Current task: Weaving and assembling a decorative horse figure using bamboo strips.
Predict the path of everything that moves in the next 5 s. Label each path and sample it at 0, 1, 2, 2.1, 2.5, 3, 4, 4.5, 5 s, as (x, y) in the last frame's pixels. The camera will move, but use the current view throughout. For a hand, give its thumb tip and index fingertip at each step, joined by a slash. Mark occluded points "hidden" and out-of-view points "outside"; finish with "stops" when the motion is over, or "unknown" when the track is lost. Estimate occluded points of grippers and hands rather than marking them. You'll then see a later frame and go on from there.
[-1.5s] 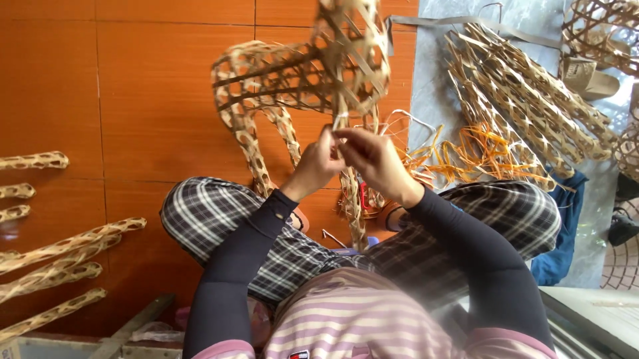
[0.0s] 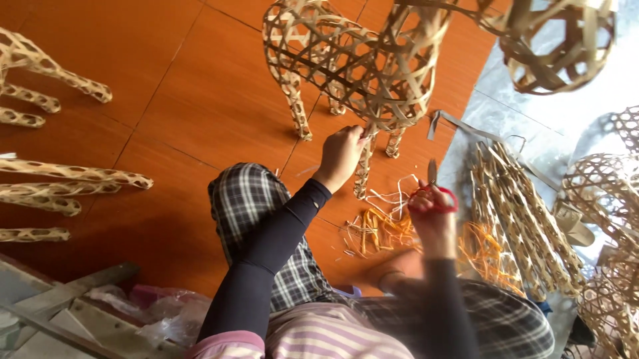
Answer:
woven bamboo horse figure: (361, 66) (376, 74) (376, 74) (376, 74) (376, 74) (382, 72) (382, 74) (381, 74) (386, 77)
red-handled scissors: (432, 193) (383, 167) (351, 229) (343, 231) stops
thin white tying strip: (367, 134) (352, 152) hidden hidden hidden hidden hidden hidden hidden
left hand: (367, 136)/(362, 139) (354, 155)/(352, 158) (355, 181)/(340, 186) (361, 179)/(343, 187) (371, 161)/(367, 159) (395, 127)/(380, 101) (406, 96)/(399, 77) (410, 100)/(411, 98) (404, 106)/(408, 103)
right hand: (434, 187)/(425, 185) (382, 172)/(372, 179) (350, 234)/(350, 227) (345, 229)/(343, 220) (366, 179)/(361, 180) (370, 165)/(377, 157) (367, 156)/(373, 158) (366, 158)/(372, 159) (406, 154)/(414, 148)

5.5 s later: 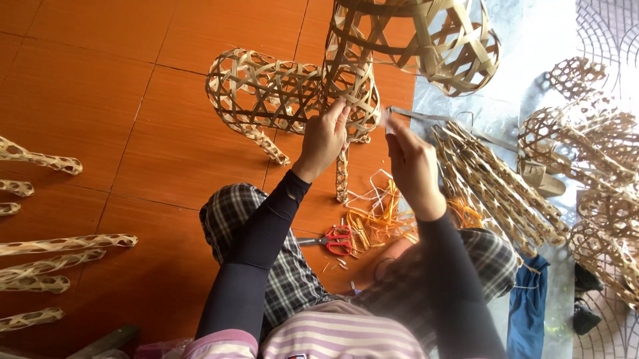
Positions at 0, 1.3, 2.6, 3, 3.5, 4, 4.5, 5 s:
woven bamboo horse figure: (308, 95) (301, 93) (300, 89) (291, 86) (289, 87) (293, 96) (300, 101) (283, 97)
thin white tying strip: (384, 118) (341, 109) (355, 117) (350, 128) (352, 156) (338, 144) (326, 138) (319, 157)
left hand: (347, 111)/(352, 99) (333, 116)/(330, 103) (346, 118)/(343, 116) (348, 132)/(345, 123) (350, 138)/(338, 136) (348, 129)/(342, 124) (331, 135)/(324, 141) (338, 144)/(340, 132)
right hand: (390, 134)/(389, 128) (344, 108)/(340, 114) (359, 135)/(365, 109) (352, 141)/(346, 128) (354, 139)/(350, 132) (355, 126)/(346, 116) (365, 120)/(369, 118) (363, 119)/(367, 121)

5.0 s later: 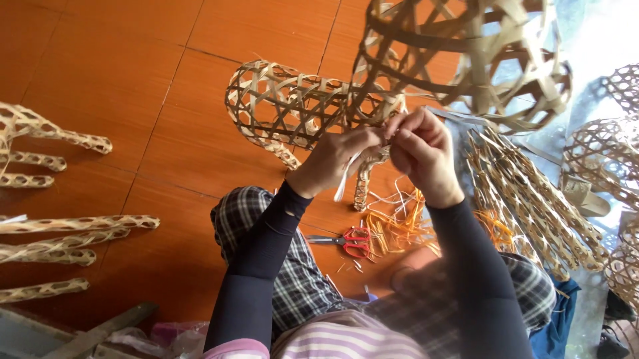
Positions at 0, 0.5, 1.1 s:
thin white tying strip: (351, 165) (393, 168) (419, 154)
left hand: (372, 152)/(376, 141) (384, 146)/(381, 140) (378, 152)/(386, 140)
right hand: (403, 130)/(408, 133) (386, 146)/(392, 136) (386, 157)/(386, 153)

